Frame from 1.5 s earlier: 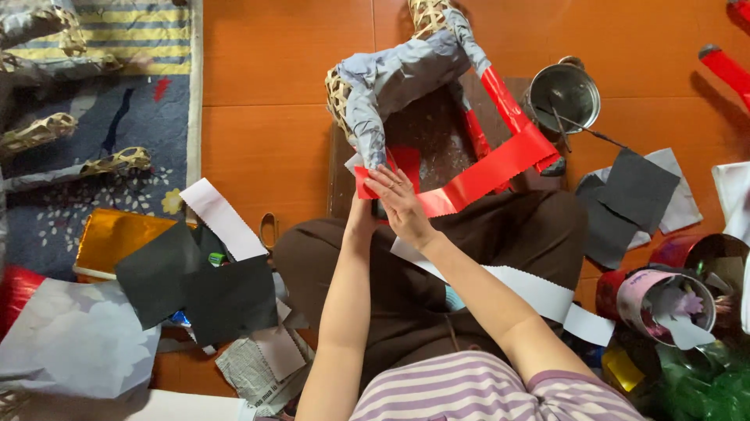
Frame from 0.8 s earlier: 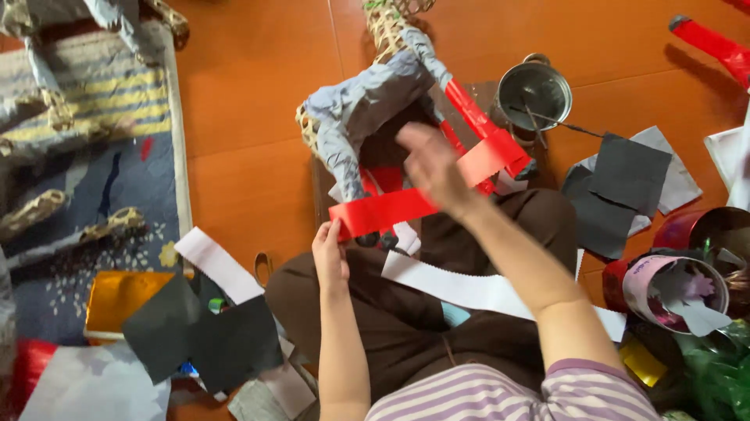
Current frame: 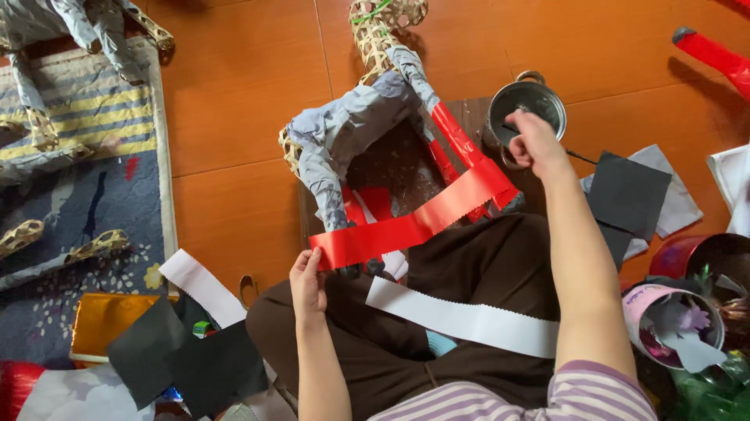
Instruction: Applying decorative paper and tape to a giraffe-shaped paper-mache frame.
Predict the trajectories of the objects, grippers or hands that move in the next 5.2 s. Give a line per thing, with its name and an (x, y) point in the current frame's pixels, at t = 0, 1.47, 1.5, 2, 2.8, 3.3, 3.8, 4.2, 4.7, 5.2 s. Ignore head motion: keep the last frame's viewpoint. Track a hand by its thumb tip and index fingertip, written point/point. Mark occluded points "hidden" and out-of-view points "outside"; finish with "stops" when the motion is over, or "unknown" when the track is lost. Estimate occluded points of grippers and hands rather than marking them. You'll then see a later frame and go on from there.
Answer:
long glossy red paper strip: (416, 227) (419, 221) (419, 221) (421, 218) (410, 208) (417, 214) (419, 216) (414, 216) (409, 214) (411, 201)
left hand: (315, 249)/(317, 254) (317, 245)/(320, 251) (317, 245)/(320, 251) (317, 241)/(319, 247) (318, 232)/(320, 239) (332, 233)/(324, 229) (340, 241)/(340, 231) (345, 230)/(353, 227) (350, 231)/(344, 224) (328, 229)/(353, 217)
right hand: (518, 114)/(504, 126) (439, 145)/(446, 147) (439, 146)/(445, 148) (449, 149)/(455, 149) (376, 223)/(373, 224) (371, 226)/(369, 221) (368, 229)/(365, 226) (367, 228)/(366, 222) (370, 227)/(368, 233) (330, 221)/(354, 197)

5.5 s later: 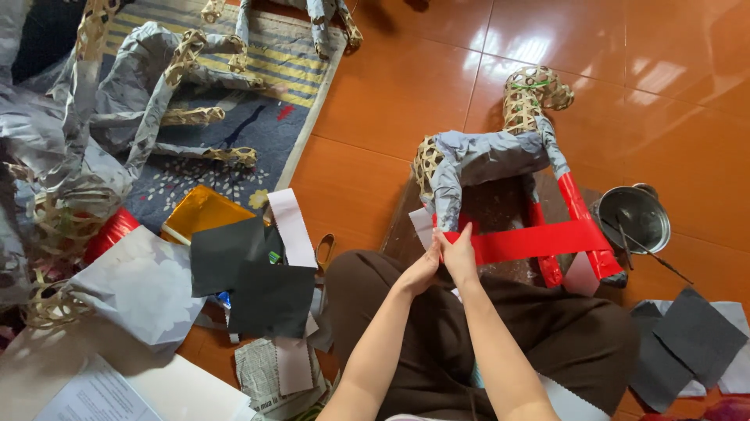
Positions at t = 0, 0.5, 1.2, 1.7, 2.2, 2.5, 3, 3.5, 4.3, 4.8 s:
giraffe-shaped paper-mache frame: (492, 154) (492, 159) (489, 169) (470, 163) (483, 167) (483, 163) (490, 162) (485, 157) (471, 169) (472, 173)
long glossy red paper strip: (521, 243) (521, 220) (387, 211) (530, 228) (477, 254) (486, 257) (496, 254) (470, 171) (465, 242) (429, 244)
left hand: (433, 236)/(446, 234) (440, 244)/(449, 238) (395, 197)/(370, 177) (472, 248)/(471, 218) (450, 257)/(438, 242) (444, 261)/(435, 246) (453, 252)/(418, 228) (488, 201)/(489, 171) (446, 252)/(431, 232) (444, 252)/(432, 233)
right hand: (435, 230)/(471, 221) (441, 234)/(438, 235) (435, 251)/(461, 226) (497, 255)/(496, 232) (462, 259)/(455, 264) (454, 255)/(455, 245) (438, 239)/(433, 241) (454, 236)/(457, 220) (458, 251)/(451, 258) (430, 221)/(424, 240)

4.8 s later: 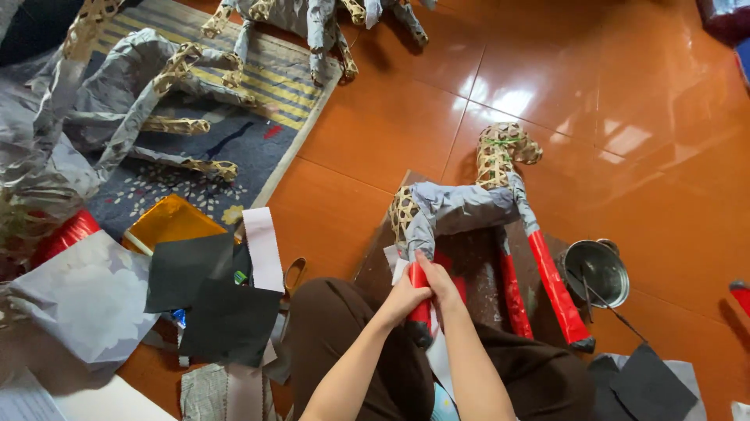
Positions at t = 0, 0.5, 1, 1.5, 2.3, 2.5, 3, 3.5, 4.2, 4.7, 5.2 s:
giraffe-shaped paper-mache frame: (464, 206) (472, 211) (473, 204) (471, 198) (468, 201) (467, 201) (472, 201) (472, 203) (469, 202) (470, 206) (473, 190)
long glossy red paper strip: (417, 276) (383, 233) (468, 251) (443, 253) (424, 278) (420, 291) (419, 268) (420, 269) (420, 272) (419, 299) (428, 245)
left hand: (433, 287)/(421, 265) (390, 233)/(365, 206) (438, 262)/(414, 231) (438, 266)/(412, 241) (425, 236)/(402, 213) (431, 237)/(411, 208) (406, 232)/(409, 216) (415, 223)/(419, 210) (423, 213)/(416, 214) (372, 217)/(377, 217) (388, 268)/(383, 255)
right hand: (421, 252)/(412, 270) (418, 259)/(436, 248) (452, 257)/(447, 255) (451, 264)/(442, 269) (433, 231)/(419, 230) (431, 248)/(429, 244) (431, 255)/(419, 257) (431, 254)/(419, 254) (431, 256)/(425, 254) (411, 245)/(432, 216) (422, 262)/(429, 245)

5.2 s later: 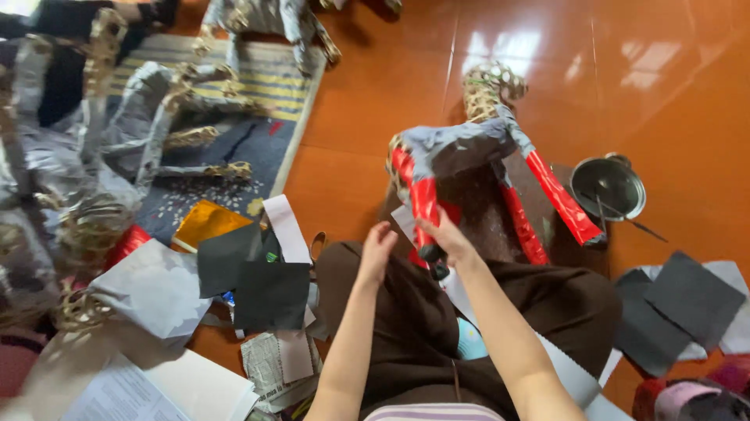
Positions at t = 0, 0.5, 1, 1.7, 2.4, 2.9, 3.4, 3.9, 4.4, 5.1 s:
giraffe-shaped paper-mache frame: (459, 145) (376, 95) (329, 156) (336, 156) (329, 152) stops
long glossy red paper strip: (424, 201) (423, 185) (377, 210) (381, 213) (369, 206) stops
white-backed serrated paper strip: (565, 370) (565, 370) (565, 370) (565, 370) (548, 392) (493, 330) (490, 317) (488, 339) (470, 338) (468, 330)
left hand: (394, 231)/(390, 221) (348, 261)/(330, 222) (335, 276)/(316, 254) (339, 269)/(311, 240) (440, 323)/(442, 315) (454, 303)/(456, 298) (442, 279)/(440, 272) (488, 325)/(487, 321) (471, 327)/(465, 323) (475, 326)/(474, 314)
right hand: (418, 215)/(426, 202) (424, 256)/(410, 215) (378, 263)/(382, 225) (386, 262)/(396, 218) (489, 342)/(497, 313) (511, 333)/(514, 314) (528, 326)/(525, 327) (502, 325)/(502, 320) (477, 323)/(480, 322) (494, 305)/(491, 318)

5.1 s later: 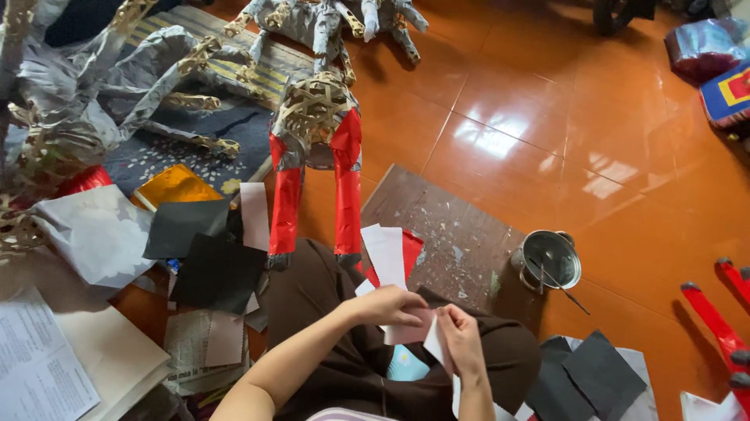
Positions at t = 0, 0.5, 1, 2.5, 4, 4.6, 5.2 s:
white-backed serrated paper strip: (412, 327) (406, 310) (380, 342) (461, 280) (445, 265) stops
white-backed serrated paper piece: hidden (477, 350) (422, 344) hidden hidden hidden hidden
short glue stick: (541, 277) (541, 277) (541, 277) (541, 277) (481, 291) (457, 266) (589, 269)
left hand: (419, 319)/(421, 311) (407, 303)/(402, 310) (426, 321)/(426, 331) (426, 310)/(425, 297) (429, 309)/(421, 298) (422, 317)/(418, 300) (420, 312)/(416, 296)
right hand: (440, 310)/(435, 321) (473, 301)/(473, 313) (299, 411)/(310, 403) (528, 275)/(542, 270) (480, 306)/(480, 293) (469, 296)/(468, 287) (591, 300)/(597, 303)

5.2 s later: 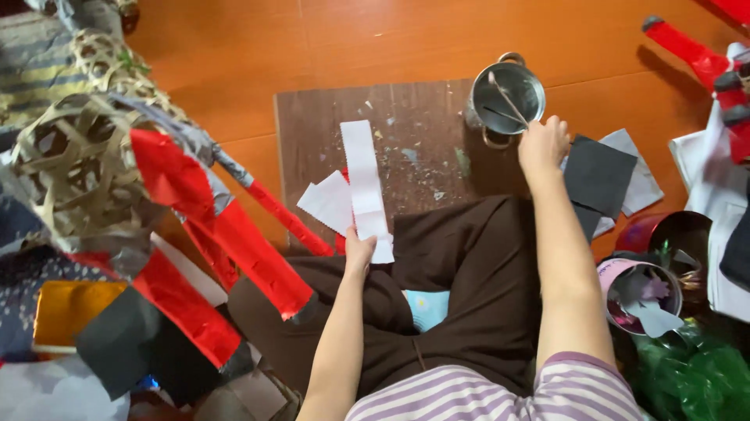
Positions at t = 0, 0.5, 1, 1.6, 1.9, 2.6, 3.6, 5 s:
white-backed serrated paper strip: (366, 189) (366, 190) (364, 184) (362, 184) (363, 185) (364, 182) (354, 184) (323, 295)
short glue stick: (509, 101) (501, 120) (384, 204) (371, 200) (365, 198) (386, 232) (409, 255) (450, 204)
long thin dark brush: (506, 116) (502, 123) (382, 206) (372, 202) (367, 200) (390, 236) (411, 260) (461, 210)
left hand: (376, 237)/(363, 223) (375, 234)/(362, 222) (376, 231)/(362, 220) (372, 233)/(364, 221) (373, 234)/(366, 224) (362, 220)/(369, 217) (345, 213)/(352, 201) (231, 335)/(267, 272)
right hand: (522, 129)/(529, 128) (515, 146)/(515, 139) (426, 227)/(410, 205) (398, 217)/(391, 188) (392, 229)/(394, 205) (427, 265)/(415, 238) (430, 292)/(434, 276) (394, 303)/(387, 284)

